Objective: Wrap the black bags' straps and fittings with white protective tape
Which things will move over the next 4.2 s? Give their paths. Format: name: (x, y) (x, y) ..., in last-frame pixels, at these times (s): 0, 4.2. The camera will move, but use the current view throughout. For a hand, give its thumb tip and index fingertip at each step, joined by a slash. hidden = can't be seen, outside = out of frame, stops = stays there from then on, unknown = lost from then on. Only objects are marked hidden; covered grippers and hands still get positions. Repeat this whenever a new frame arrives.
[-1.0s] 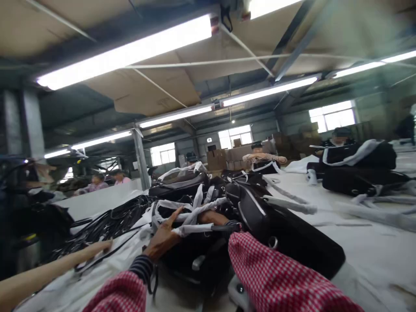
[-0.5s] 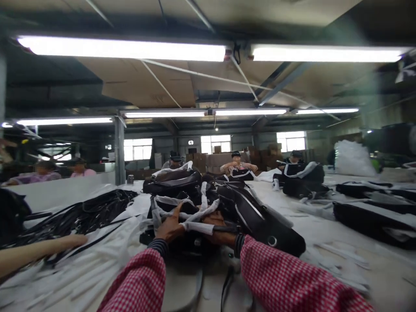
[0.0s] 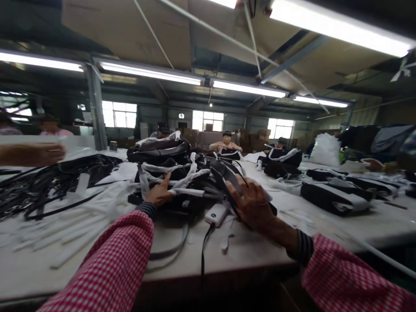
black bag with white-wrapped handles: (174, 193) (169, 174)
black zippered bag with tan lining: (239, 192) (142, 264)
left hand: (171, 194)/(167, 176) (155, 204)/(150, 205)
right hand: (236, 201)/(226, 184) (206, 224)/(210, 219)

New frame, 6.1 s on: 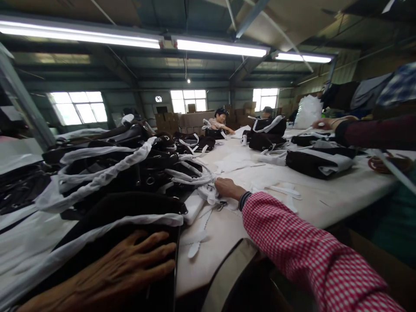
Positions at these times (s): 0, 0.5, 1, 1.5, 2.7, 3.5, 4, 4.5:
black zippered bag with tan lining: hidden (113, 266) (98, 297) (99, 307) (99, 283) (97, 300) (99, 294) (97, 291)
small yellow-green tool: hidden hidden (222, 173) (160, 217) (168, 202) (165, 210) hidden hidden
right hand: (214, 192)/(215, 188) (213, 192)/(214, 186) (219, 171)/(219, 175) (161, 214)/(162, 217) (169, 204)/(169, 206) (170, 210)/(169, 214) (167, 223)/(163, 225) (160, 223)/(157, 226)

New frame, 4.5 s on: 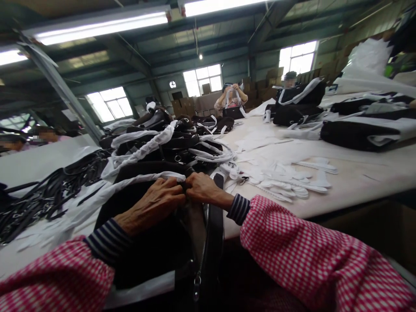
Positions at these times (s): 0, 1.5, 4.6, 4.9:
black zippered bag with tan lining: (155, 232) (157, 240) (173, 205) (170, 213)
left hand: (180, 201)/(182, 206) (183, 209)/(187, 198) (181, 189)/(190, 187) (182, 191)/(191, 189)
right hand: (191, 192)/(188, 194) (190, 219)/(186, 218) (285, 172)/(282, 170) (264, 174)/(265, 179)

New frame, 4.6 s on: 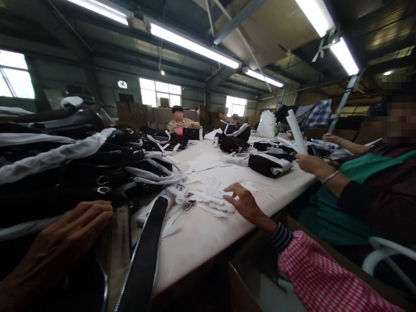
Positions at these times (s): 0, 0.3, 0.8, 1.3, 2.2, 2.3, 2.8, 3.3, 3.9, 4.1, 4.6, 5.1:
black zippered bag with tan lining: (72, 260) (59, 280) (61, 268) (67, 262) (62, 284) (61, 286) (58, 279) (55, 272) (49, 283) (48, 280) outside outside
coiled white-wrapped strap with metal clasp: (180, 195) (180, 195) (182, 195) (180, 197) (188, 214) stops
left hand: (99, 227)/(116, 222) (98, 232)/(117, 225) (97, 229)/(108, 226) stops
right hand: (225, 196)/(223, 194) (209, 199)/(209, 204) (180, 189)/(180, 189) (176, 202)/(177, 193) (212, 200)/(212, 199) (229, 196)/(229, 199) (198, 190)/(196, 193) (183, 187)/(181, 187) (193, 188)/(195, 188) (183, 185)/(184, 184) (205, 190)/(202, 191) (219, 230)/(219, 236)

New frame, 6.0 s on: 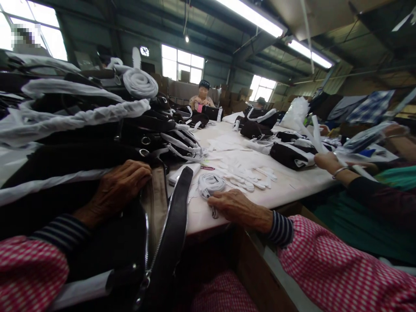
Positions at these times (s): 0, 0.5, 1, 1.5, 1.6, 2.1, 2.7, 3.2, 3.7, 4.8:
black zippered bag with tan lining: (110, 227) (119, 234) (120, 232) (118, 233) (120, 232) (116, 230) (107, 230) (121, 220) (120, 229) (119, 226)
coiled white-wrapped strap with metal clasp: (211, 185) (198, 184) (196, 190) (196, 191) (197, 192) (195, 194) (194, 190) (185, 187) (190, 192) (192, 190)
left hand: (150, 176)/(151, 177) (145, 169)/(147, 173) (140, 171)/(143, 175) (144, 171)/(145, 176) (145, 174)/(147, 177) (145, 178)/(145, 180) (145, 171)/(140, 177) (160, 167)/(157, 170) (154, 168)/(157, 171) (154, 166)/(153, 173)
right hand: (218, 206)/(213, 209) (189, 182)/(188, 185) (168, 177)/(175, 180) (165, 179)/(170, 181) (165, 178)/(170, 181) (165, 180)/(166, 181) (182, 174)/(186, 179) (158, 165)/(166, 166) (159, 162)/(165, 169) (152, 166)/(158, 175)

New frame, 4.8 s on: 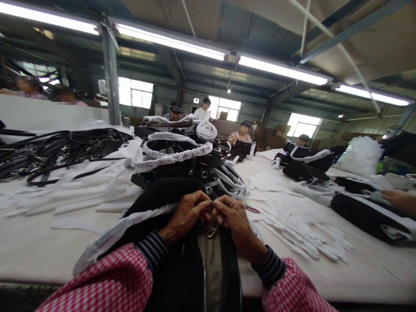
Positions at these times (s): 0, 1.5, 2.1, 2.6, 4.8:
black zippered bag with tan lining: (182, 256) (187, 248) (176, 274) (167, 276) hidden
coiled white-wrapped strap with metal clasp: (248, 236) (246, 233) (253, 247) (257, 240) hidden
left hand: (215, 201)/(211, 207) (212, 206)/(209, 209) (205, 212)/(212, 208) (165, 279)/(212, 275) unknown
right hand: (213, 201)/(215, 210) (209, 205)/(213, 217) (237, 216)/(234, 214) (255, 259)/(249, 240) unknown

